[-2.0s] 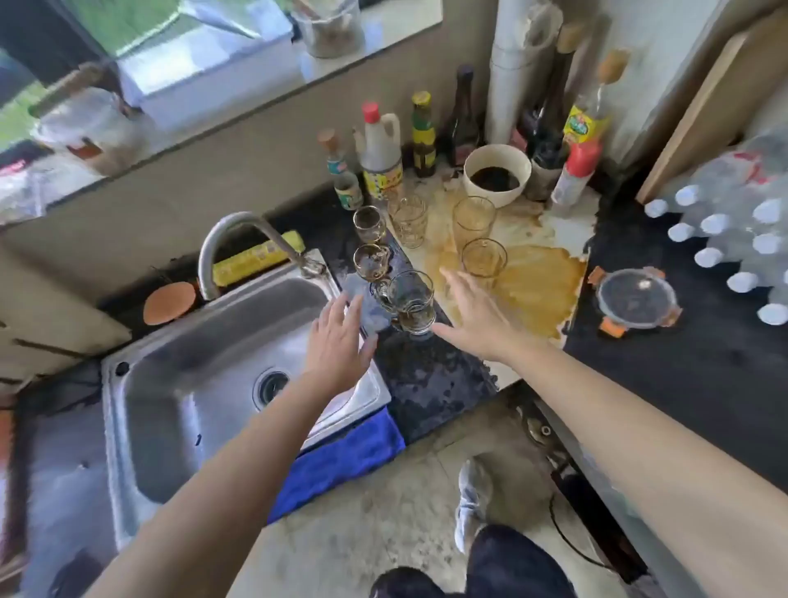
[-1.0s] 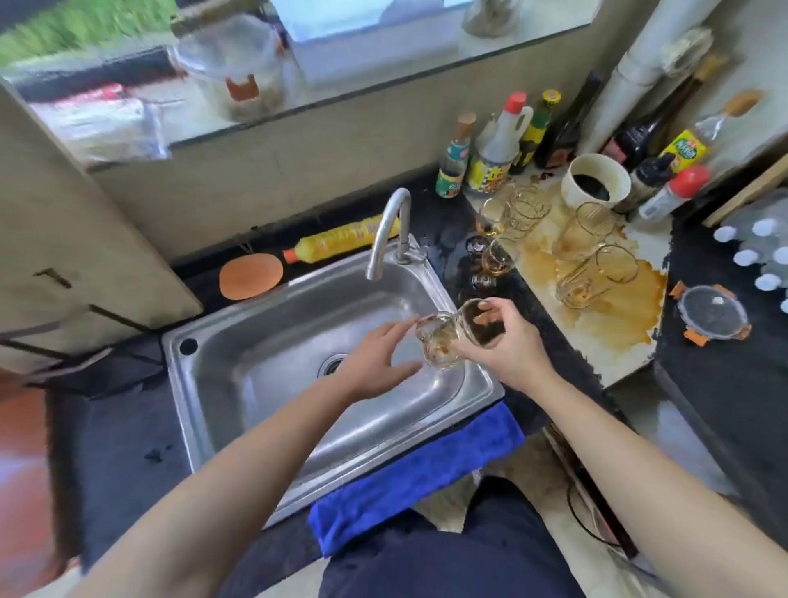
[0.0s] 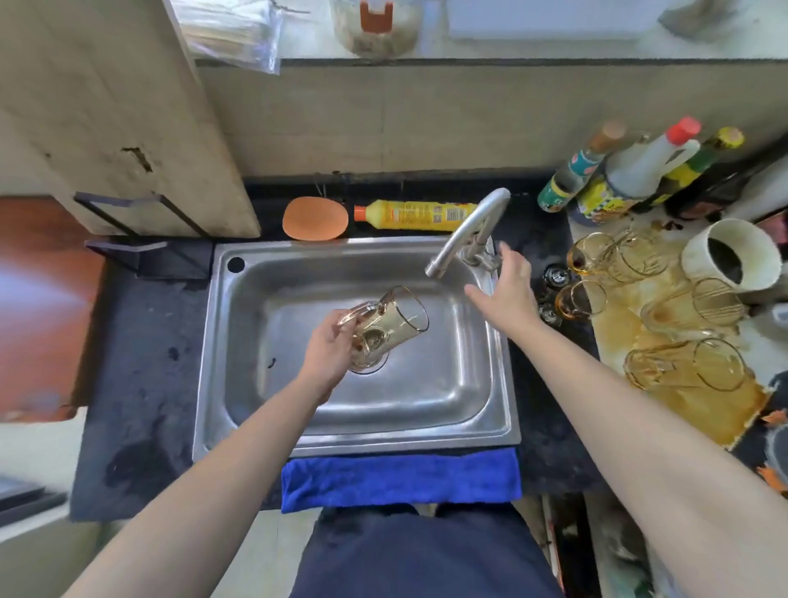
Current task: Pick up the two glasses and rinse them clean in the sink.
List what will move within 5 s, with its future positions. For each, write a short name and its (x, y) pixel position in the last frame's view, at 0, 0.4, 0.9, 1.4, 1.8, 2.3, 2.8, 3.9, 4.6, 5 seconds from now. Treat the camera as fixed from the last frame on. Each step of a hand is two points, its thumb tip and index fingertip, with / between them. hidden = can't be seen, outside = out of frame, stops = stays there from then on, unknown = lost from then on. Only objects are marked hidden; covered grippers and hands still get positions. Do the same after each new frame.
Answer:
clear glass mug with handle: (387, 324) (399, 328) (386, 327) (395, 325) (403, 315) (399, 315) (390, 313) (429, 313) stops
left hand: (351, 319)/(364, 320) (363, 322)/(374, 322) (347, 316)/(357, 321) (371, 312)/(368, 314) (381, 297)/(373, 299) (378, 277)/(379, 289) (361, 282)/(372, 301) (418, 279)/(411, 275) (411, 280)/(400, 284) (412, 266)/(390, 280)
right hand: (468, 285)/(503, 246) (475, 290)/(484, 260) (438, 325)/(456, 263) (404, 299)/(417, 277) (418, 286)/(420, 282) (420, 286)/(416, 297) (410, 278)/(407, 280) (452, 291)/(447, 291) (448, 284)/(449, 277) (447, 281)/(439, 287)

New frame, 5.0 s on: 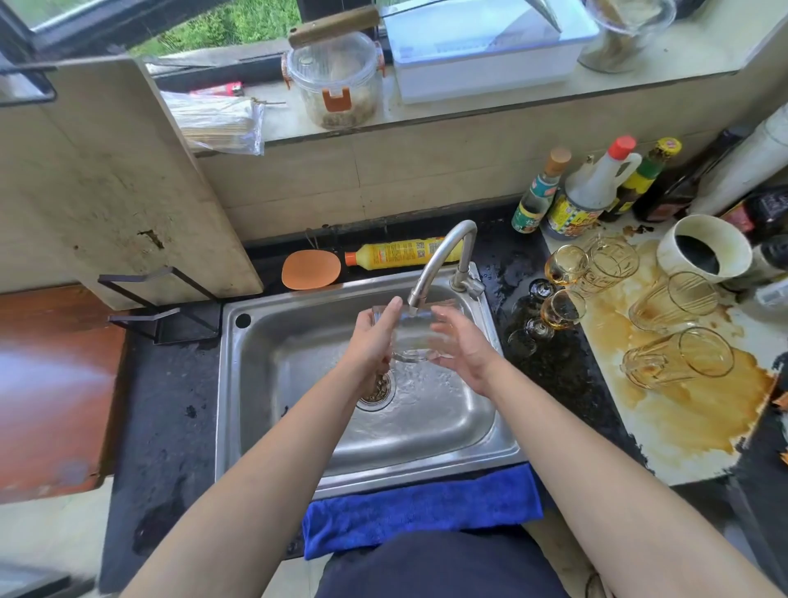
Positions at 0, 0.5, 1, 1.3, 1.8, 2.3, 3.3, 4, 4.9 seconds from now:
clear glass mug with handle: (415, 335) (430, 338) (418, 332) (430, 334) (426, 336) (406, 335) (401, 336) (402, 341) (402, 347)
left hand: (398, 297)/(383, 313) (426, 315)/(406, 310) (431, 324)/(395, 294) (452, 322)/(421, 299) (409, 287)/(422, 306) (392, 308)/(377, 320) (380, 315)/(376, 327) (376, 320)/(389, 348) (376, 312)/(382, 324)
right hand: (432, 307)/(427, 313) (453, 302)/(439, 318) (438, 319)/(424, 342) (445, 326)/(431, 348) (447, 316)/(433, 346) (423, 307)/(418, 310) (385, 326)/(410, 315) (406, 319)/(413, 310) (419, 320)/(429, 307)

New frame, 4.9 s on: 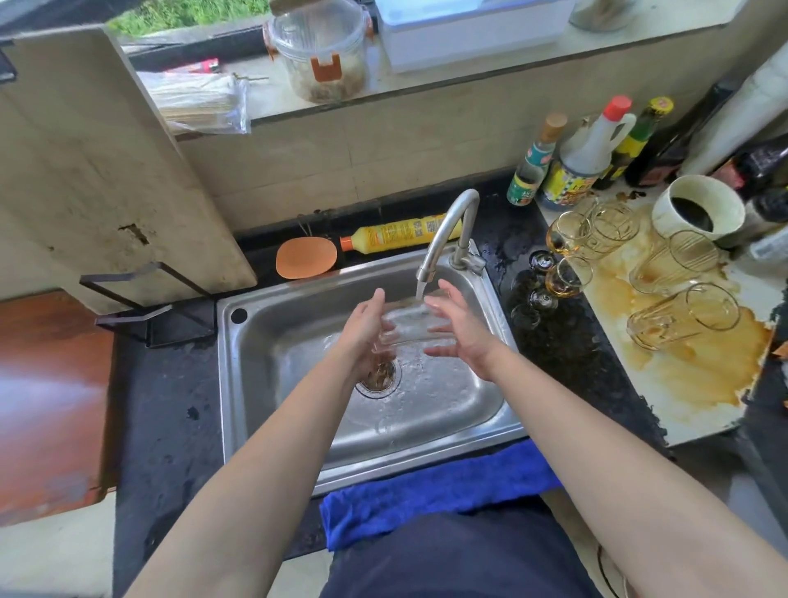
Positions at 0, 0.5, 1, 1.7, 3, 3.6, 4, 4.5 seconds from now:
clear glass mug with handle: (410, 327) (394, 312) (394, 315) (413, 303) (438, 312) (398, 316) (406, 315) (447, 308)
left hand: (381, 293)/(387, 306) (357, 290)/(380, 307) (361, 299)/(381, 315) (400, 302)/(407, 295) (405, 277)/(411, 290) (367, 286)/(368, 304) (397, 290)/(373, 285) (409, 275)/(419, 294)
right hand: (427, 297)/(434, 285) (394, 308)/(412, 283) (393, 312)/(412, 284) (424, 334)/(420, 289) (447, 300)/(455, 276) (391, 315)/(404, 287) (420, 283)/(415, 302) (445, 329)/(456, 298)

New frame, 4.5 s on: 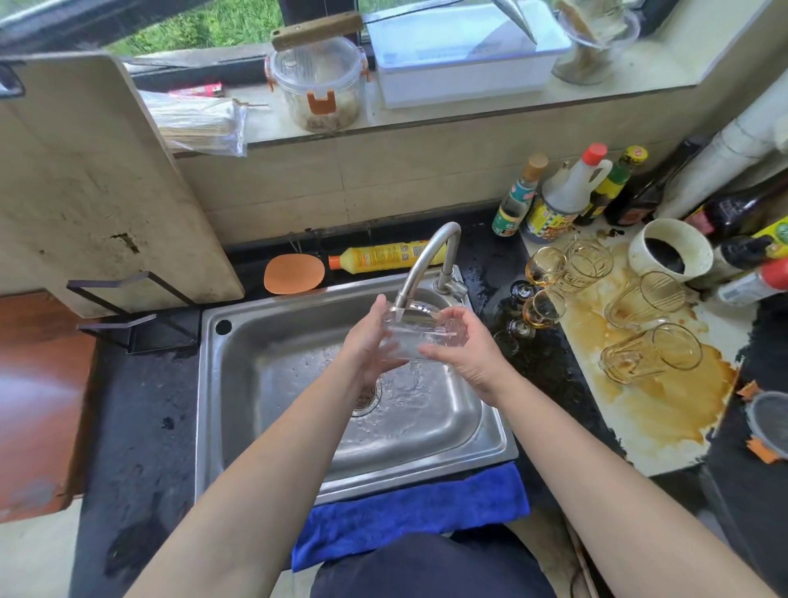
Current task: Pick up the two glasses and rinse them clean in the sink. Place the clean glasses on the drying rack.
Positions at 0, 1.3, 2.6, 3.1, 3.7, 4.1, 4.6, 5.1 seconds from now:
clear glass mug with handle: (425, 333) (442, 376) hidden hidden hidden hidden hidden hidden
left hand: (390, 298)/(400, 317) (362, 337)/(359, 323) outside unknown
right hand: (421, 354)/(434, 323) (420, 382)/(456, 339) unknown

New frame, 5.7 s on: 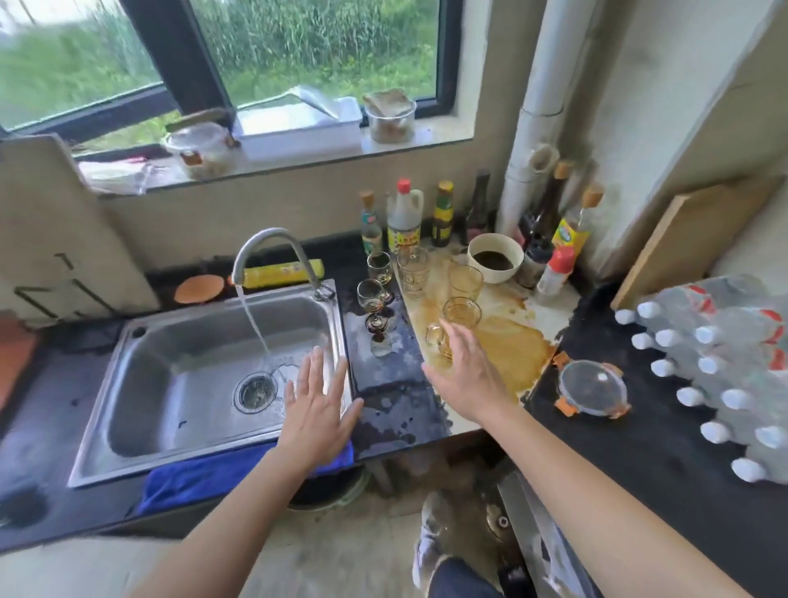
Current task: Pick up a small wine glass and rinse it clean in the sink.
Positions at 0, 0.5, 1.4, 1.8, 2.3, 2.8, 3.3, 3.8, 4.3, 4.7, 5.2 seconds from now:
small stemmed wine glass: (372, 300) (371, 294) (282, 306) (242, 309) (243, 311) (251, 311) (233, 315) (237, 320) (241, 318) (237, 324) (236, 314)
left hand: (360, 395)/(340, 353) (363, 366)/(346, 340) (242, 340)/(230, 315) (212, 354)/(202, 327) (217, 354)/(205, 329) (225, 350)/(214, 328) (222, 348)/(211, 326) (221, 353)/(213, 341) (216, 326)/(212, 317) (209, 332)/(211, 312) (223, 338)/(230, 336)
right hand: (422, 360)/(444, 318) (364, 302)/(381, 276) (263, 316)/(284, 290) (222, 320)/(246, 295) (222, 320)/(249, 300) (228, 319)/(250, 297) (225, 299)/(243, 299) (218, 300)/(242, 294) (250, 290)/(259, 303) (221, 328)/(242, 310) (209, 317)/(226, 294)

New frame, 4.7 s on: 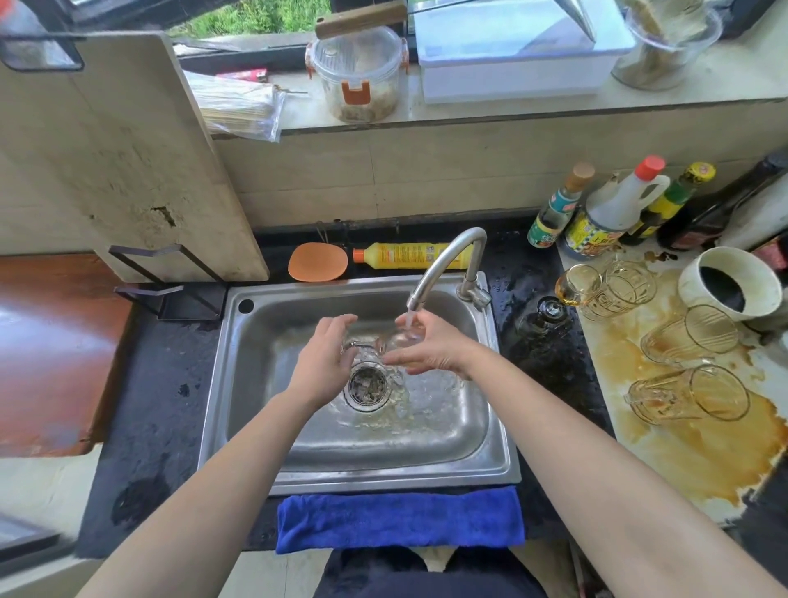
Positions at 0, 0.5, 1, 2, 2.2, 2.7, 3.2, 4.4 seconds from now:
small stemmed wine glass: (389, 344) (387, 329) (405, 329) (410, 324) (413, 326) (402, 334) (407, 325) (391, 332)
left hand: (354, 349)/(354, 320) (365, 352)/(369, 347) (392, 353)/(396, 355) (423, 325)/(410, 295) (439, 325)/(423, 293) (389, 319)/(385, 320) (380, 344)/(382, 340) (363, 348)/(355, 328)
right hand: (383, 361)/(395, 324) (370, 347)/(383, 307) (386, 328)/(407, 309) (415, 366)/(434, 331) (401, 371)/(428, 339) (417, 355)/(430, 309) (395, 336)/(422, 292) (387, 355)/(406, 308)

